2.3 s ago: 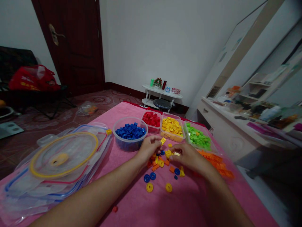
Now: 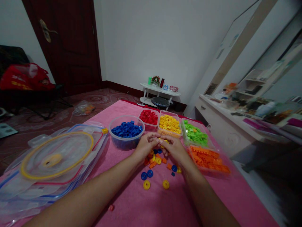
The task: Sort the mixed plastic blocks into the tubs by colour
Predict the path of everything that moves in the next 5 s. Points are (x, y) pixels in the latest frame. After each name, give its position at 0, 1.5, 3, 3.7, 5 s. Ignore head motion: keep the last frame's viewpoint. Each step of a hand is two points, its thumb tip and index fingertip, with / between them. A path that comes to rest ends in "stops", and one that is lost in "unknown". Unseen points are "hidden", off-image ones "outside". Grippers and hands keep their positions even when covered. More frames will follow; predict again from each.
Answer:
small red block: (111, 207) (111, 207) (151, 117) hidden hidden
pile of mixed plastic blocks: (159, 162) (155, 165) (165, 150) (162, 148) (162, 164)
left hand: (161, 140)/(160, 137) (164, 138)/(170, 138) (149, 115)/(153, 113) (158, 135)/(164, 132) (159, 151)/(157, 153)
right hand: (160, 141)/(157, 141) (146, 189)/(141, 174) (143, 158)/(141, 157) (152, 162)/(148, 164) (162, 149)/(161, 149)

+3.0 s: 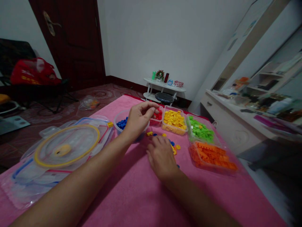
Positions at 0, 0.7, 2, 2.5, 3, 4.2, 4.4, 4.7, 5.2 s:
pile of mixed plastic blocks: (170, 145) (168, 143) (166, 158) stops
left hand: (156, 109)/(160, 107) (164, 129)/(170, 126) (163, 145)/(162, 147) (163, 145)/(164, 144) (162, 144)/(163, 145) (160, 143)/(163, 142) stops
right hand: (148, 152)/(146, 151) (157, 156)/(153, 158) (167, 144)/(165, 144) (168, 142)/(168, 143) (164, 142)/(164, 142) (171, 144)/(170, 146) (168, 146)/(168, 147) (168, 145)/(169, 147) (166, 124)/(166, 128)

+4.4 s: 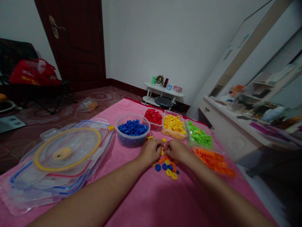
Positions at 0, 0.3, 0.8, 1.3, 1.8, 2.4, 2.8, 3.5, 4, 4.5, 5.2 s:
right hand: (168, 151)/(168, 152) (168, 150)/(169, 152) (166, 130)/(166, 133) (170, 143)/(169, 145) (169, 145)/(167, 146) stops

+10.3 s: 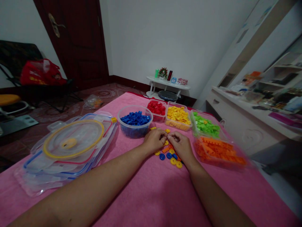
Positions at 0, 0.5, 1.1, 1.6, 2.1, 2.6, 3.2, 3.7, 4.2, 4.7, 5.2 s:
handful of yellow blocks: hidden hidden hidden hidden (172, 130) (178, 131) (178, 112) hidden hidden hidden hidden
handful of blue round blocks: hidden hidden hidden hidden hidden (174, 135) (174, 135) (175, 133) (178, 138) (179, 128) (174, 137)
left hand: (165, 137)/(166, 139) (162, 132)/(167, 132) (163, 131)/(168, 130) (165, 143)/(162, 142) (168, 130)/(170, 126) (168, 130)/(170, 126) (164, 134)/(170, 132) (164, 136)/(168, 133) (167, 140)/(170, 136) (170, 134)/(172, 128) (169, 132)/(172, 124)
right hand: (170, 136)/(167, 138) (173, 134)/(171, 133) (168, 143)/(163, 138) (170, 140)/(164, 136) (176, 127)/(173, 132) (179, 127)/(178, 128) (176, 111)/(175, 108) (174, 135)/(174, 132) (180, 140)/(174, 137) (174, 130)/(172, 128) (173, 126)/(169, 128)

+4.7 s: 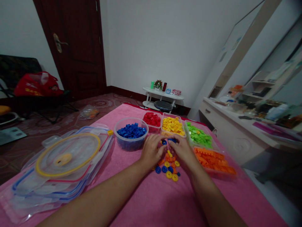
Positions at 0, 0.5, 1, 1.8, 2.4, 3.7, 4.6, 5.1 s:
pile of mixed plastic blocks: (168, 165) (168, 165) (168, 165) (167, 165) (161, 157) (166, 161) stops
handful of blue round blocks: (172, 141) (168, 150) (146, 122) hidden hidden hidden hidden hidden
left hand: (165, 146)/(166, 139) (164, 144)/(167, 136) (161, 151)/(163, 144) (163, 151)/(164, 144) (159, 138)/(164, 138) (160, 147)/(166, 146) (161, 150)/(167, 149) (161, 149)/(167, 150)
right hand: (168, 142)/(166, 140) (167, 138)/(164, 140) (154, 111)/(149, 115) (168, 174)/(174, 156) (169, 145)/(165, 144) (171, 145)/(169, 143) (168, 155)/(164, 153) (189, 158)/(188, 159)

